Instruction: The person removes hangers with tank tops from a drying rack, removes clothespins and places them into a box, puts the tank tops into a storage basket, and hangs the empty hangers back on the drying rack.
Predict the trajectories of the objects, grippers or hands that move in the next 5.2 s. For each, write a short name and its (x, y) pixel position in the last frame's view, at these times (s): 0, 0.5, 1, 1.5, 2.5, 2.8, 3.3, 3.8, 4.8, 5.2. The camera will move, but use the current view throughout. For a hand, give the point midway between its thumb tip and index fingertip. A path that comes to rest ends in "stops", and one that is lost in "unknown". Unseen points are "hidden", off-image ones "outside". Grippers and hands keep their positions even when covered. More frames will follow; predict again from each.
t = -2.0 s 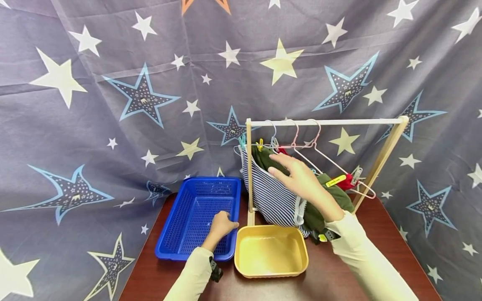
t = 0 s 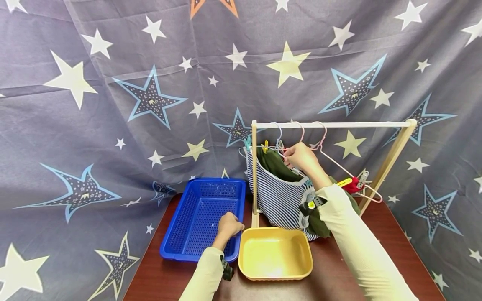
light blue hanger: (279, 148) (278, 148) (279, 148) (280, 148) (291, 148) (293, 148) (300, 151) (307, 156) (320, 169) (324, 169)
blue and white striped tank top: (279, 198) (279, 198) (279, 198) (279, 198) (285, 195) (286, 194) (290, 198) (294, 201) (298, 204) (298, 205)
teal clothespin: (248, 144) (248, 144) (248, 144) (248, 144) (250, 139) (250, 139) (258, 143) (262, 148) (272, 154) (273, 156)
right hand: (279, 158) (278, 160) (279, 159) (280, 158) (292, 156) (295, 155) (300, 161) (308, 166) (322, 178) (327, 178)

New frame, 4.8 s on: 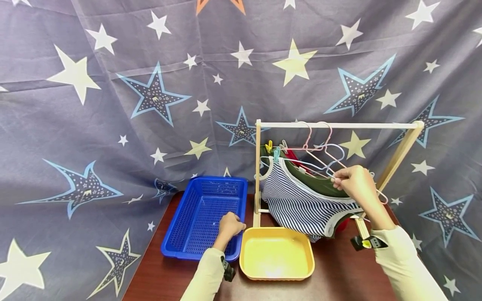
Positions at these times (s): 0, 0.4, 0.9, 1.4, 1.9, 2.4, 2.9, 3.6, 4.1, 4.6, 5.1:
light blue hanger: (327, 170) (331, 170) (310, 175) (300, 180) (293, 188) (290, 187) (285, 189) stops
blue and white striped tank top: (304, 206) (304, 206) (299, 213) (295, 217) (291, 220) (286, 222) (282, 223) stops
teal clothespin: (276, 154) (277, 155) (255, 177) (248, 180) (242, 186) (242, 189) (240, 198) (243, 196) (243, 198) stops
left hand: (237, 224) (237, 224) (236, 224) (236, 223) (237, 224) (237, 226) (233, 222) (236, 225) (236, 226) (227, 204) (233, 195)
right hand: (326, 179) (332, 179) (315, 179) (306, 185) (297, 194) (293, 194) (289, 193) (292, 190) (292, 192) stops

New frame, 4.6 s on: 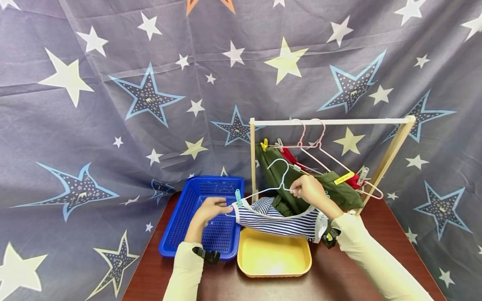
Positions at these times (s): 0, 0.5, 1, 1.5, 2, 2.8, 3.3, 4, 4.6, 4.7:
teal clothespin: (238, 198) (238, 199) (237, 200) (238, 200) (236, 199) (233, 198) (231, 196) (223, 193) (217, 193) (217, 194)
left hand: (224, 203) (229, 194) (229, 192) (230, 192) (230, 192) (226, 189) (223, 188) (216, 184) (209, 184) (209, 185)

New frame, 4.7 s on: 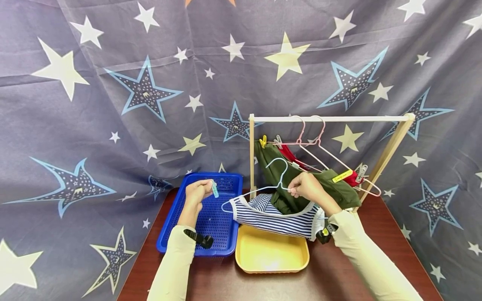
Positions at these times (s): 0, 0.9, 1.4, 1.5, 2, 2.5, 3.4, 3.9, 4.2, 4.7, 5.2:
teal clothespin: (215, 191) (237, 195) (256, 214) (258, 218) (261, 235) (256, 246) (255, 257) (253, 259) hidden hidden hidden
left hand: (207, 181) (234, 184) (255, 205) (257, 209) (260, 226) (254, 235) (251, 243) (252, 243) (264, 247) (276, 251) (281, 252)

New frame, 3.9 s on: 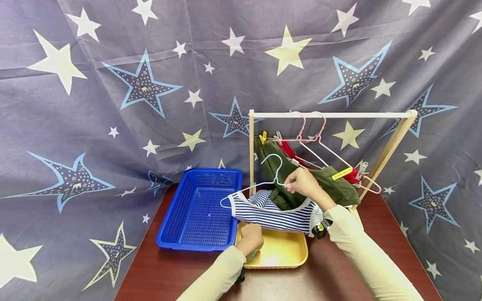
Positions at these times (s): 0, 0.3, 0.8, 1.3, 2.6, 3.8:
light blue hanger: (275, 183) (274, 184) (273, 185) (272, 186) (269, 190) (255, 191)
blue and white striped tank top: (273, 217) (273, 217) (272, 218) (271, 218) (271, 216) (258, 207)
teal clothespin: (252, 255) hidden hidden hidden hidden (279, 247)
left hand: (251, 239) (263, 244) (275, 247) (280, 248) (281, 246) (289, 224)
right hand: (280, 186) (280, 186) (278, 188) (278, 189) (276, 194) (258, 200)

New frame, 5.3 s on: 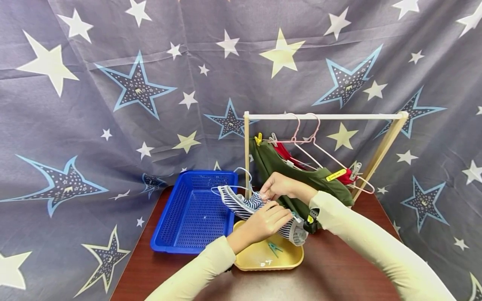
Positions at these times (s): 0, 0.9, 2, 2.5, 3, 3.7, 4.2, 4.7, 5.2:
blue and white striped tank top: (252, 207) (252, 209) (252, 208) (254, 206) (262, 208) (264, 211) (265, 215) stops
teal clothespin: (294, 214) (293, 214) (288, 214) (282, 218) (276, 220) hidden hidden hidden hidden
left hand: (282, 215) (280, 215) (277, 216) (272, 216) (267, 220) (263, 226) (260, 231) (258, 239) (256, 242)

